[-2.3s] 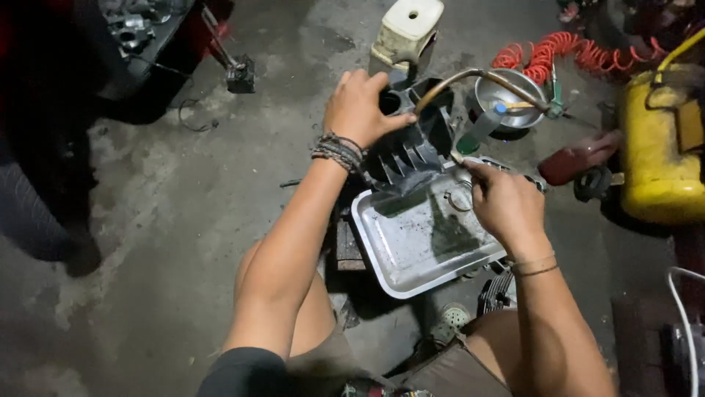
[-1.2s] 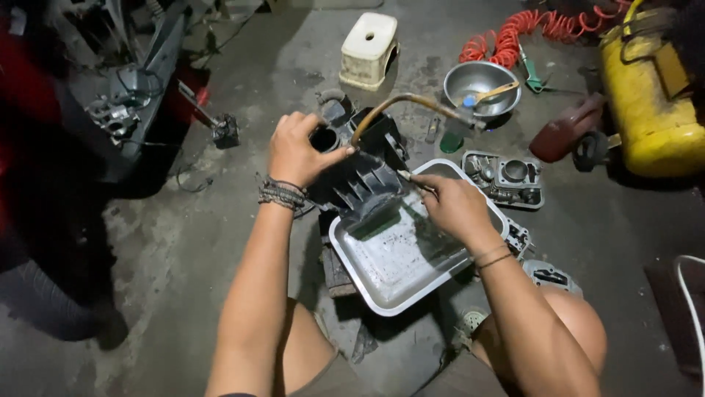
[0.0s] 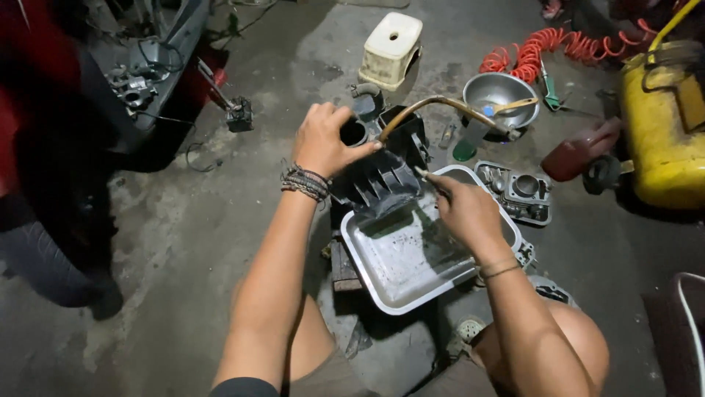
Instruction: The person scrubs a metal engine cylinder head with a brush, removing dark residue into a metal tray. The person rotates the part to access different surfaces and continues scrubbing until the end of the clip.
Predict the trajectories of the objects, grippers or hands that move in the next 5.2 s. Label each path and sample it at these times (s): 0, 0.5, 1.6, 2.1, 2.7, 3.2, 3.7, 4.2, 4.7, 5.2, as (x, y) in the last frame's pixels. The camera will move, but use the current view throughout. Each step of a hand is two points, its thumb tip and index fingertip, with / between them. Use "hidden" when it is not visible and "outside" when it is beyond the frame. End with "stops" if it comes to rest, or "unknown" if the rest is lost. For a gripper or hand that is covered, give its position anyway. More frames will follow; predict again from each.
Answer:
small scrubbing brush: (430, 180) (424, 194) (431, 189) (434, 191) (431, 203) (456, 199) (423, 190) (432, 195) (425, 189) (415, 174)
right hand: (437, 200)/(427, 181) (434, 213)/(424, 199) (451, 205)/(432, 188) (440, 208)/(432, 195) (443, 215)/(430, 204) (471, 212)/(458, 200) (430, 205)/(418, 192) (441, 213)/(435, 204) (436, 205)/(427, 194) (425, 189)/(418, 182)

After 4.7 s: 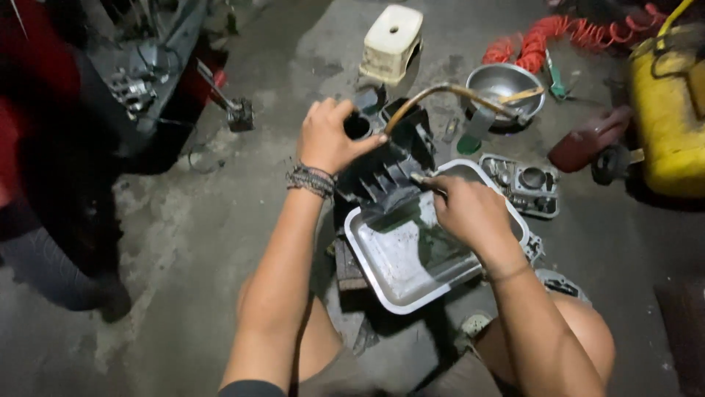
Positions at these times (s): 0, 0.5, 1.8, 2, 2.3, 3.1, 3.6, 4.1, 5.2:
small scrubbing brush: (426, 183) (416, 168) (395, 186) (387, 182) (390, 169) (399, 188) (397, 181) (379, 178) (388, 182)
left hand: (379, 143)/(352, 119) (381, 141)/(350, 120) (384, 140)/(352, 116) (385, 141)/(353, 116) (386, 130)/(353, 110) (385, 132)/(354, 111) (368, 140)/(343, 116) (363, 142)/(341, 117) (379, 131)/(352, 105)
right hand: (438, 199)/(428, 189) (426, 184)/(419, 176) (414, 199)/(412, 193) (404, 198)/(390, 189) (410, 187)/(398, 178) (428, 196)/(407, 190) (424, 196)/(403, 181) (390, 198)/(394, 194) (403, 201)/(393, 191)

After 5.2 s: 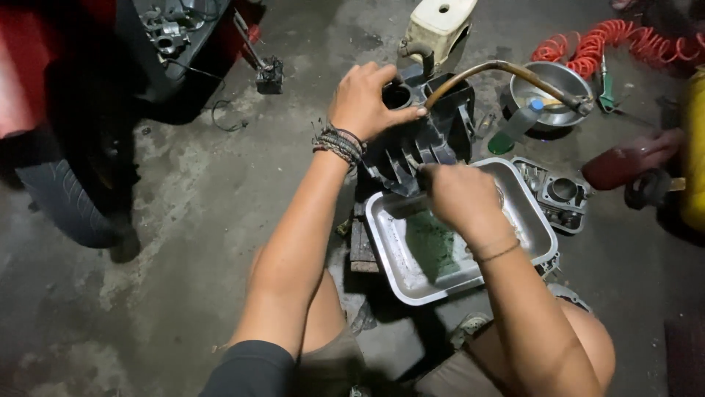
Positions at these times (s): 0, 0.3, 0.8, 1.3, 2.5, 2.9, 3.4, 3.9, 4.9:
black finned engine part with hose: (416, 133) (420, 132) (427, 121) (427, 121) (425, 123) (423, 133) (419, 139) (413, 136) (400, 126)
small scrubbing brush: (422, 169) (406, 165) (422, 170) (423, 162) (422, 166) (420, 164) (402, 180) (410, 187) (433, 177)
left hand: (422, 113)/(397, 80) (427, 109)/(397, 82) (435, 98)/(403, 64) (440, 100)/(405, 70) (438, 100)/(400, 80) (429, 111)/(397, 84) (416, 125)/(392, 91) (409, 124)/(388, 91) (385, 109)/(365, 86)
right hand: (436, 191)/(426, 179) (428, 186)/(411, 168) (446, 185)/(430, 181) (438, 178)/(426, 168) (444, 183)/(426, 162) (442, 180)/(420, 161) (404, 187)/(415, 205) (433, 203)/(427, 201) (451, 200)/(451, 178)

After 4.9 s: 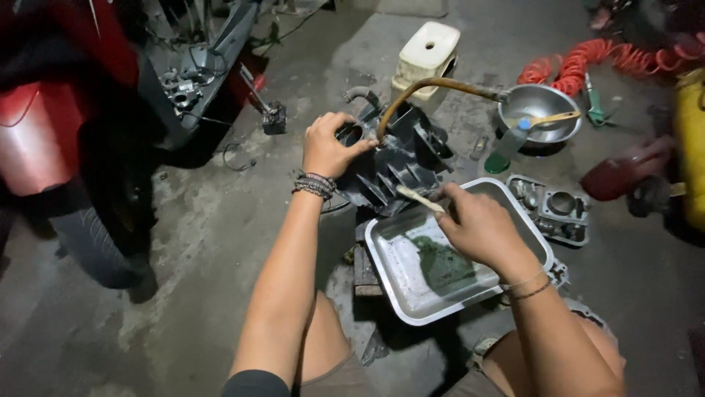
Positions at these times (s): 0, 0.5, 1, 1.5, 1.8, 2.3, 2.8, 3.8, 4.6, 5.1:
black finned engine part with hose: (390, 156) (400, 163) (409, 165) (411, 162) (411, 167) (414, 166) (414, 169) (413, 172) (415, 171) (417, 166)
small scrubbing brush: (422, 200) (426, 195) (420, 202) (416, 205) (436, 199) (446, 202) (436, 209) (458, 189) (414, 227) (429, 203)
left hand: (375, 142)/(355, 124) (398, 144)/(369, 126) (414, 144)/(382, 125) (418, 147)/(382, 128) (419, 147)/(384, 128) (424, 152)/(391, 133) (420, 151)/(388, 133) (420, 156)/(389, 136) (420, 158)/(389, 135) (423, 149)/(390, 132)
right hand: (439, 219)/(439, 200) (439, 212)/(444, 197) (443, 214)/(435, 211) (445, 222)/(422, 206) (448, 223)/(449, 204) (462, 229)/(452, 214) (450, 243)/(439, 223) (469, 214)/(467, 194) (428, 233)/(420, 229) (447, 200)/(448, 191)

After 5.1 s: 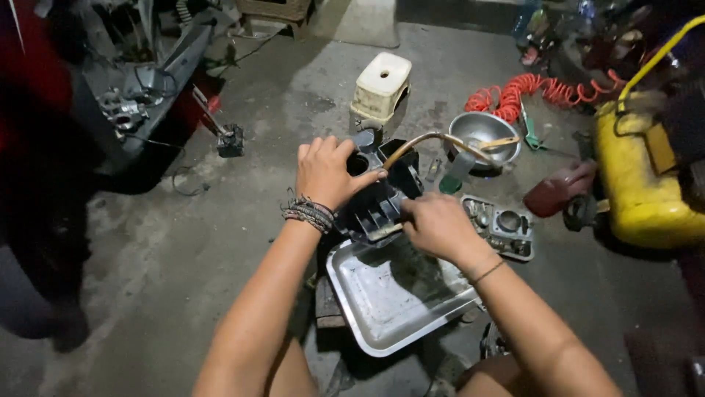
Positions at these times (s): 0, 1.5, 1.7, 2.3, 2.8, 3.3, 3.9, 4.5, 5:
small scrubbing brush: (389, 229) (420, 215) (412, 222) (424, 216) (402, 217) (402, 216) (376, 245) (408, 216) (409, 217)
right hand: (406, 226)/(406, 217) (439, 207)/(451, 210) (432, 213)/(435, 221) (441, 208)/(449, 210) (417, 208)/(426, 206) (418, 204)/(428, 206) (384, 235)/(397, 227) (426, 207)/(434, 205) (426, 212)/(436, 212)

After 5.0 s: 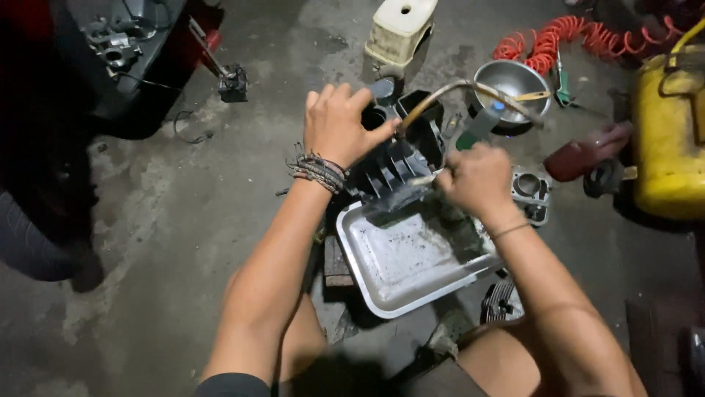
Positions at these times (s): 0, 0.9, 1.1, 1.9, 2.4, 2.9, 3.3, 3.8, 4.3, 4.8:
black finned engine part with hose: (391, 153) (393, 156) (393, 157) (378, 135) (380, 142) (389, 144) (380, 135) (381, 128) (386, 132) (379, 130)
small scrubbing brush: (426, 180) (416, 195) (411, 198) (393, 182) (417, 135) (419, 123) (391, 118) (395, 129) (386, 114) (396, 107)
left hand: (393, 124)/(365, 109) (397, 126)/(366, 113) (395, 129)/(367, 114) (365, 97)/(333, 101) (373, 106)/(346, 92) (393, 117)/(356, 100) (367, 90)/(348, 100) (358, 78)/(342, 97) (372, 84)/(350, 100) (368, 81)/(346, 96)
right hand: (445, 175)/(457, 176) (437, 187)/(443, 188) (428, 190)/(435, 189) (414, 169)/(428, 178) (440, 136)/(454, 148) (453, 154)/(432, 123) (421, 149)/(397, 121) (428, 169)/(402, 136) (410, 169)/(390, 124) (408, 146)/(400, 119)

